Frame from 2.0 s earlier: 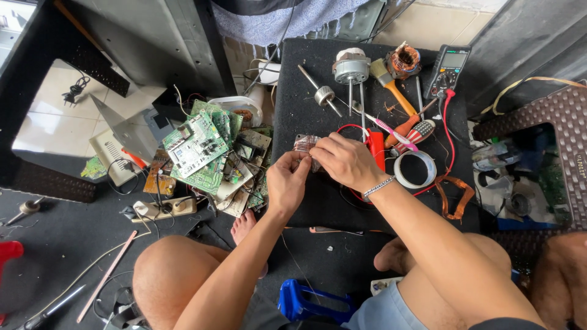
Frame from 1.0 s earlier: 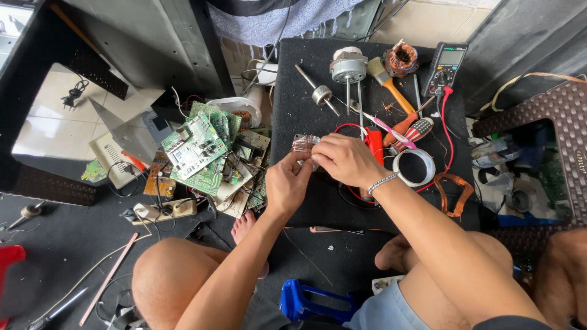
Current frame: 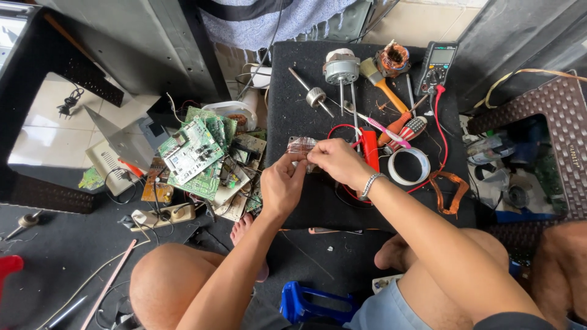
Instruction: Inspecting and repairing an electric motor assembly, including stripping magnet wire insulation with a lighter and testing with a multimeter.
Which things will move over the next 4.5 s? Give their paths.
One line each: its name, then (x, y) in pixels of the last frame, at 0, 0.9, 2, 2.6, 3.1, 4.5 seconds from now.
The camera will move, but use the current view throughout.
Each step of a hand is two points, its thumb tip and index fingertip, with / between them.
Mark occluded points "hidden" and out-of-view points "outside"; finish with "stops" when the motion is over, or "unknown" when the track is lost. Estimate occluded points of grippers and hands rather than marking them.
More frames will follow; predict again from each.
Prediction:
right hand: (311, 156)/(315, 167) (315, 147)/(319, 152) (314, 157)/(314, 159) (316, 145)/(321, 154) (311, 155)/(314, 157) (309, 155)/(316, 162)

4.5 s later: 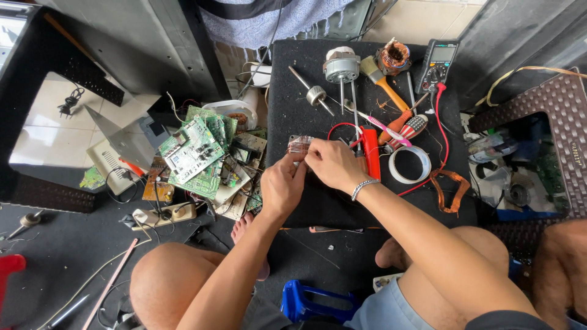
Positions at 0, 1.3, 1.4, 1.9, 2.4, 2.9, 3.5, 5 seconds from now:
left hand: (304, 167)/(304, 161) (304, 166)/(305, 160) (304, 165)/(305, 160) (303, 167)/(307, 161) (301, 168)/(306, 160) (302, 170)/(306, 157) (294, 171)/(293, 148) (306, 178)/(298, 159)

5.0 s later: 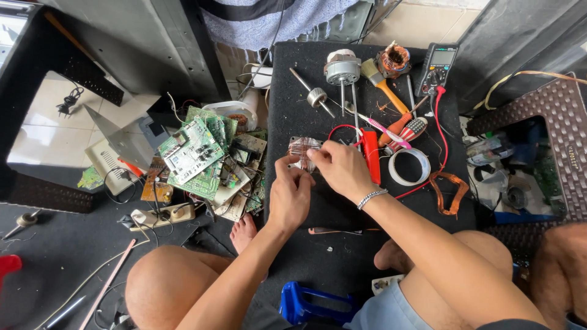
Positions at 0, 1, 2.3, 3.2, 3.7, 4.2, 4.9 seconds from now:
square metal plate wrapped with copper wire: (304, 152) (302, 153) (311, 141) (286, 111) (286, 130) (286, 145) (300, 154)
left hand: (304, 179)/(297, 160) (311, 165)/(282, 147) (287, 129)/(286, 130) (268, 124)/(274, 124) unknown
right hand: (312, 156)/(320, 165) (316, 143)/(317, 143) (331, 127)/(332, 133) (337, 136)/(324, 134) (333, 161)/(332, 161) (368, 128)/(365, 128) (380, 123)/(383, 123)

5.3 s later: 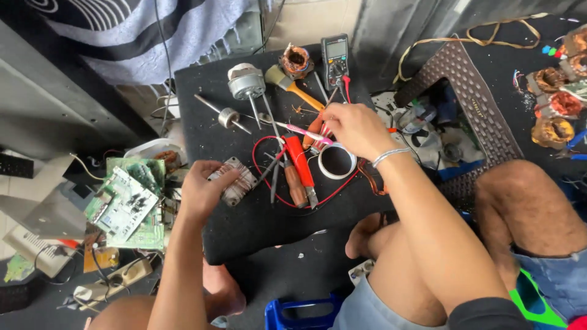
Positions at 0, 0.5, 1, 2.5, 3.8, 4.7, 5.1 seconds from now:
square metal plate wrapped with copper wire: (234, 181) (208, 185) (201, 181) stops
loose loop of coiled copper wire: (371, 178) (371, 178) (356, 147) (231, 126) (252, 146) (244, 149) (245, 166)
left hand: (240, 166)/(220, 165) (204, 177)/(184, 170) (187, 155)/(174, 144) (253, 142)/(253, 128) (250, 125)/(265, 124) (258, 136)/(254, 122) (241, 121)/(242, 146)
right hand: (331, 124)/(329, 124) (366, 136)/(365, 133) (364, 135)/(364, 127) (270, 115)/(261, 94) (265, 120)/(266, 125) (256, 152)/(263, 159) (260, 142)/(261, 150)

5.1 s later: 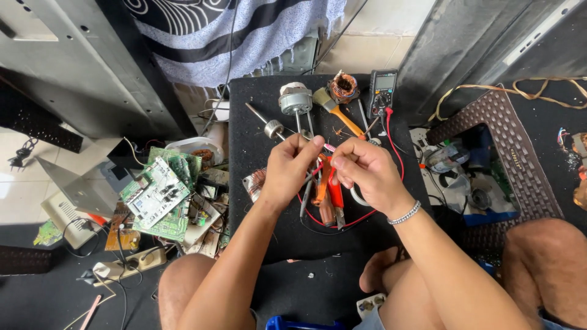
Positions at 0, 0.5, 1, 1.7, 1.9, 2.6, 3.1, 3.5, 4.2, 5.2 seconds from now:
loose loop of coiled copper wire: (320, 179) (307, 174) (296, 152) (295, 143) (296, 143) (307, 149) (307, 143) (307, 143) (309, 150) (310, 156)
left hand: (320, 139)/(313, 161) (302, 126)/(290, 157) (271, 120)/(281, 149) (264, 132)/(274, 146) (266, 132)/(274, 146) (282, 133)/(285, 148) (278, 136)/(288, 146) (279, 137)/(290, 141) (321, 158)/(328, 153) (288, 141)/(307, 145)
right hand: (336, 160)/(334, 168) (327, 160)/(324, 167) (325, 153)/(323, 148) (326, 157)/(326, 159) (326, 159)/(325, 152) (329, 161)/(324, 165) (338, 152)/(327, 152) (334, 154)/(327, 149) (341, 148)/(330, 142) (347, 143)/(332, 142)

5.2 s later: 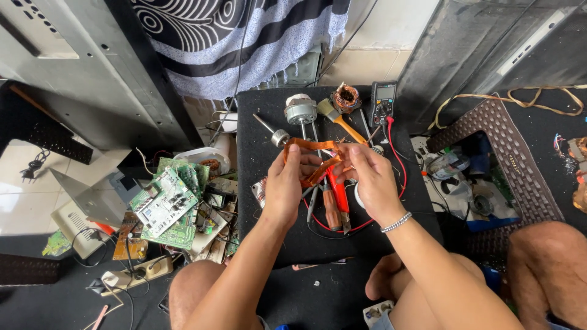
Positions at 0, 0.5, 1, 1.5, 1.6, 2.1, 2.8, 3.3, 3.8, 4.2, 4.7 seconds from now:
loose loop of coiled copper wire: (314, 161) (312, 161) (318, 180) (333, 185) (333, 185) (332, 190) stops
left hand: (293, 147)/(310, 150) (285, 145)/(301, 145) (321, 158)/(299, 132) (328, 161)/(331, 173) (328, 162)/(331, 176) (333, 166)/(335, 195) (333, 167)/(339, 192) stops
right hand: (350, 148)/(335, 148) (341, 160)/(337, 156) (342, 161)/(339, 157) (346, 157)/(342, 156) (347, 157)/(342, 157) (345, 159)/(338, 161) (347, 163)/(342, 163) (349, 164)/(344, 162) (348, 163)/(347, 154) (349, 162)/(347, 155) (344, 166)/(342, 156)

